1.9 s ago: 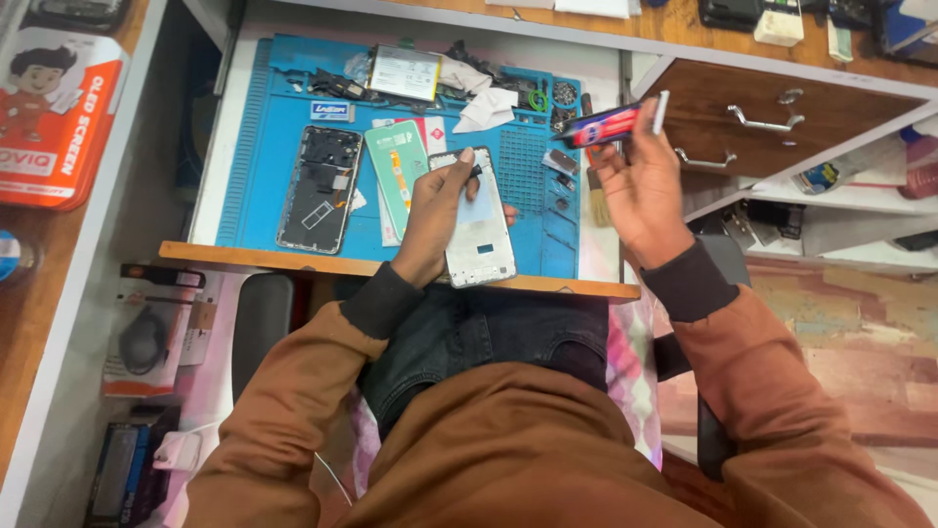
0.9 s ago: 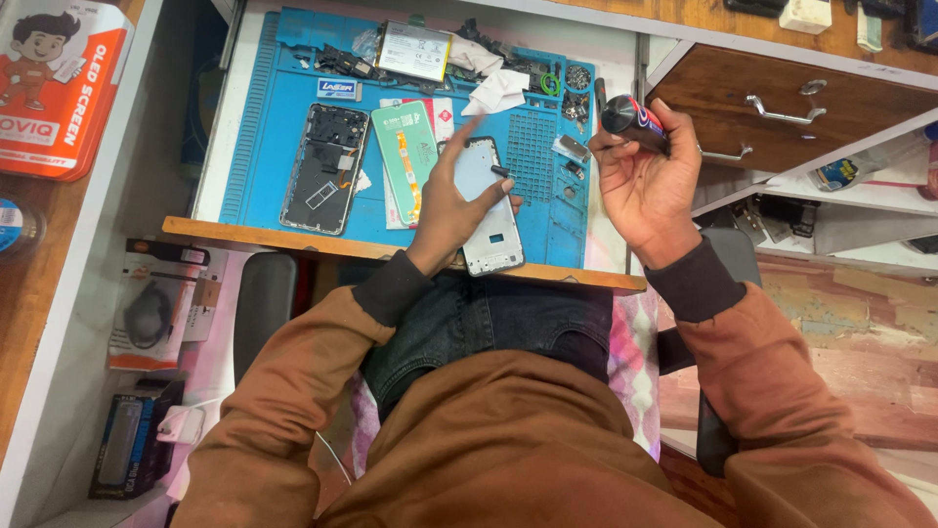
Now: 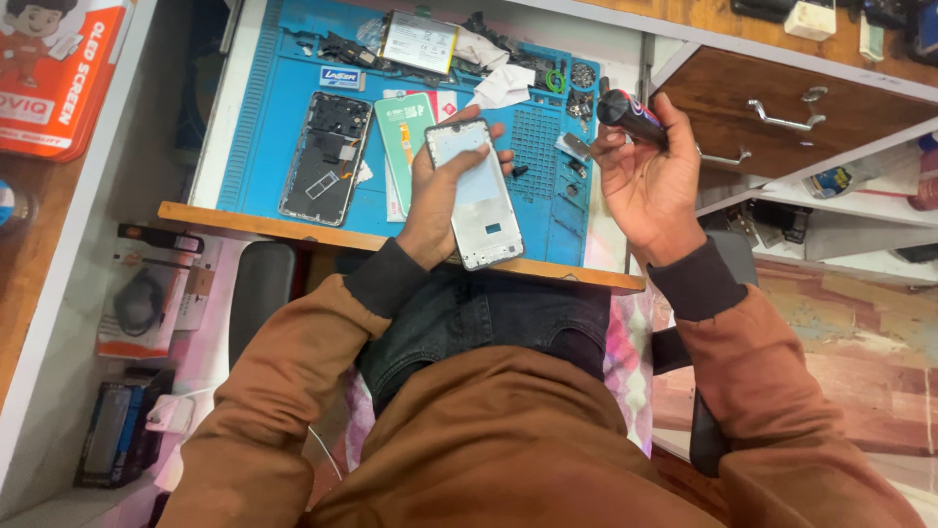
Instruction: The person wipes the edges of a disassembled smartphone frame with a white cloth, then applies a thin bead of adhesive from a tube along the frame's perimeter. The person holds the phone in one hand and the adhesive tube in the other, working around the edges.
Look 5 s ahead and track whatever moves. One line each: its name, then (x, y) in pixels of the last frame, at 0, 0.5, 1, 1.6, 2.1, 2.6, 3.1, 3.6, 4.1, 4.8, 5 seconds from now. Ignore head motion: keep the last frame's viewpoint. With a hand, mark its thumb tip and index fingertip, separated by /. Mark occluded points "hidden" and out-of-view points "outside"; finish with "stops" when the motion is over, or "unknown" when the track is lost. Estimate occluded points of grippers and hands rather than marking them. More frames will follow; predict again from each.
silver smartphone frame: (475, 194) (514, 214) (509, 221) (509, 224) (510, 226) (517, 247) (484, 242) (485, 264) (474, 259) (465, 247) (461, 247)
red and blue adhesive tube: (635, 119) (629, 167) (592, 202) (602, 200) (601, 204) (612, 147) (551, 169) (503, 177) (487, 172) (456, 164) (448, 163)
white wiping cloth: (503, 87) (503, 87) (503, 87) (503, 87) (503, 87) (503, 87) (503, 87) (503, 87) (533, 74) (503, 177) (504, 179)
left hand: (484, 152)/(480, 108) (513, 204)/(517, 106) (513, 186)/(521, 118) (518, 196)/(525, 129) (519, 196)/(530, 136) (537, 203)/(564, 177) (483, 178)/(535, 168) (489, 207)/(547, 193) (478, 204)/(533, 183) (456, 188)/(499, 166) (452, 189)/(493, 168)
right hand: (664, 98)/(624, 108) (657, 154)/(623, 139) (590, 202)/(582, 165) (606, 198)/(588, 158) (603, 204)/(586, 164) (656, 135)/(582, 147) (550, 192)/(553, 100) (560, 88)/(562, 62) (571, 53)/(565, 62) (520, 167)/(520, 142) (524, 166)/(519, 151)

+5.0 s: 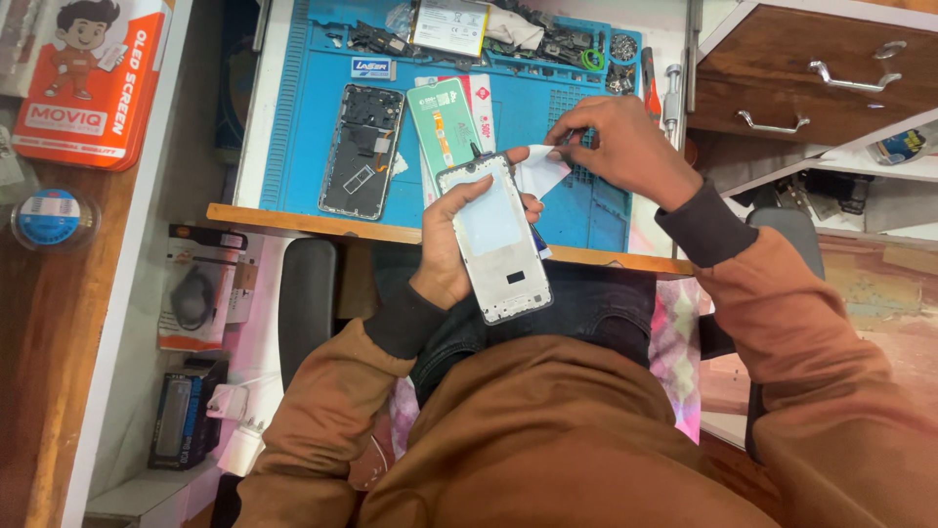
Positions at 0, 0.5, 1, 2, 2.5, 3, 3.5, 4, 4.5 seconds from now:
white wiping cloth: (541, 170) (533, 150) (545, 188) (538, 168) (537, 157) (489, 191) (491, 192) (518, 178) (536, 169)
left hand: (484, 181)/(526, 157) (485, 178)/(528, 156) (484, 178)/(525, 152) (485, 178)/(526, 155) (494, 210)/(535, 152) (500, 236)/(523, 138) (500, 240)/(519, 132) (530, 206)/(530, 178) (509, 190)/(509, 165)
right hand: (557, 153)/(551, 137) (559, 122)/(553, 132) (563, 145)/(560, 156) (602, 115)/(585, 131) (564, 154)/(559, 140) (532, 211)/(510, 178) (522, 206)/(512, 176) (536, 188)/(539, 165) (544, 179)/(549, 152)

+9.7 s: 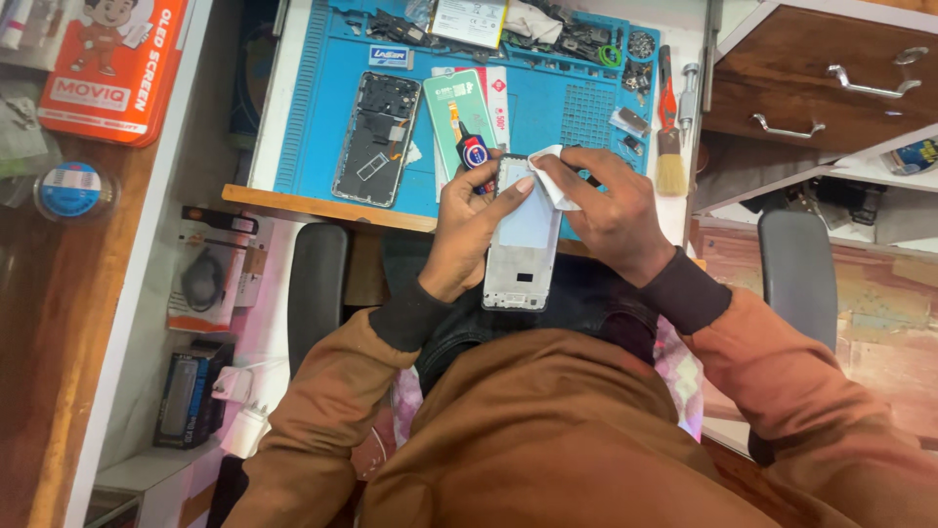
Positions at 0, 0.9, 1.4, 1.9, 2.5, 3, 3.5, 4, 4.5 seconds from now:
white wiping cloth: (551, 176) (549, 174) (561, 166) (588, 150) (556, 178) (550, 173) (549, 168) (550, 168) (555, 173)
right hand: (564, 192)/(541, 158) (551, 189)/(540, 156) (546, 179)/(541, 152) (572, 153)/(567, 139) (555, 186)/(535, 165) (563, 191)/(539, 163) (569, 182)/(540, 155) stops

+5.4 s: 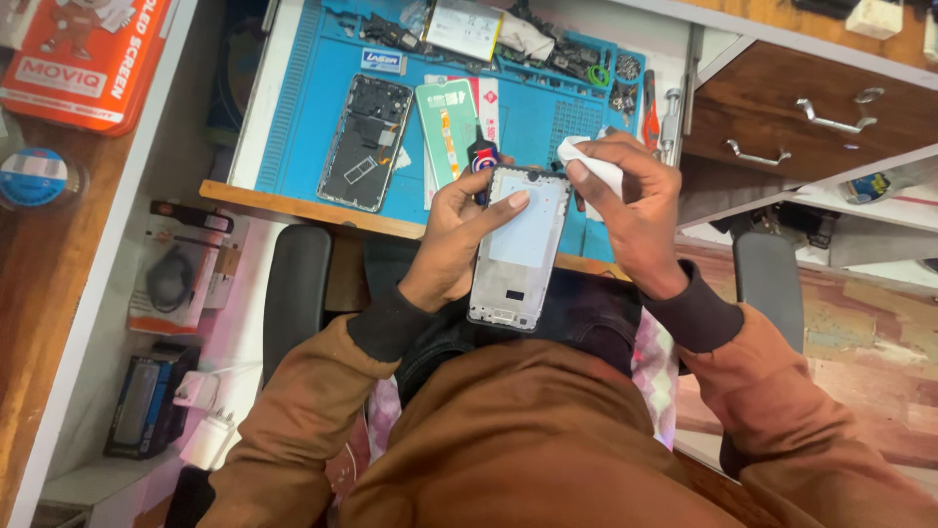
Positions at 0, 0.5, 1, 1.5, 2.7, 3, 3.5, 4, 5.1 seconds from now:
silver smartphone frame: (519, 248) (518, 251) (516, 254) (514, 256) (489, 278) (562, 278) (587, 230) (544, 246) (535, 249)
red and blue adhesive tube: (484, 158) (493, 160) (498, 163) (493, 170) (498, 178) (560, 170) (792, 178) (729, 164) (642, 249)
white wiping cloth: (592, 166) (583, 171) (572, 174) (564, 195) (374, 64) stops
left hand: (522, 197)/(523, 168) (520, 202)/(531, 178) (519, 202)/(535, 187) (520, 209)/(528, 181) (485, 248)/(513, 226) (567, 229)/(582, 197) (549, 150)/(556, 143) (537, 174)/(567, 127) (534, 205)/(567, 112)
right hand: (573, 172)/(572, 158) (565, 175)/(569, 159) (561, 183)/(564, 162) (571, 204)/(541, 187) (513, 117)/(462, 148) (578, 254)/(576, 190) (820, 215)/(814, 177) (815, 208)/(755, 163) (630, 249)/(640, 206)

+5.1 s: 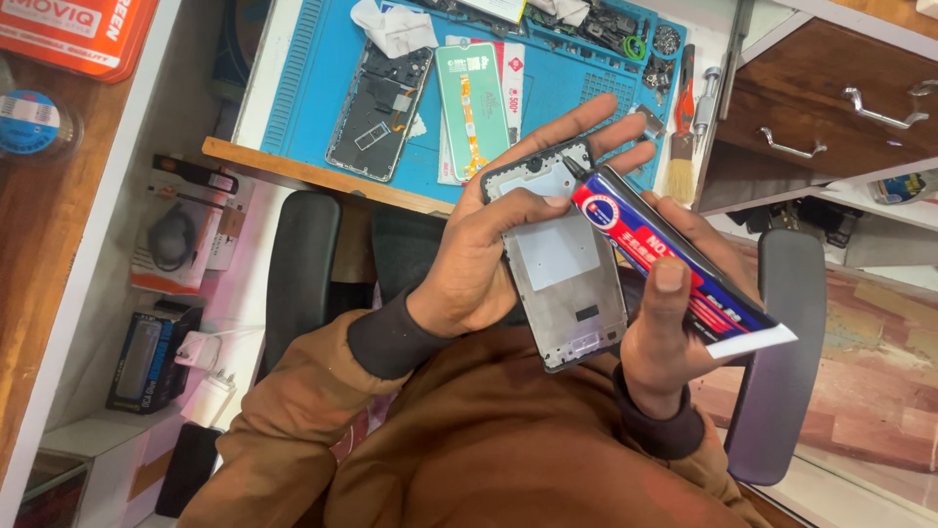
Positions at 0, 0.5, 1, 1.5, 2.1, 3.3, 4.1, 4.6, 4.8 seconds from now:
silver smartphone frame: (557, 255) (555, 223) (553, 221) (550, 221) (550, 223) (552, 221) (562, 180) (581, 191) (557, 179)
red and blue adhesive tube: (677, 264) (652, 213) (651, 215) (642, 213) (647, 217) (669, 226) (718, 155) (728, 137) (764, 126)
left hand: (563, 207)/(609, 101) (555, 183)/(599, 75) (559, 177)/(603, 74) (551, 177)/(597, 76) (550, 178)/(597, 78) (548, 182)/(585, 74) (462, 155)/(499, 78) (522, 140)/(599, 136) (502, 131)/(588, 120)
right hand: (666, 266)/(678, 214) (644, 211)/(660, 172) (638, 208)/(657, 172) (631, 205)/(645, 176) (636, 203)/(655, 169) (669, 208)/(681, 176) (766, 186)/(722, 123) (781, 153)/(722, 102) (808, 130)/(766, 80)

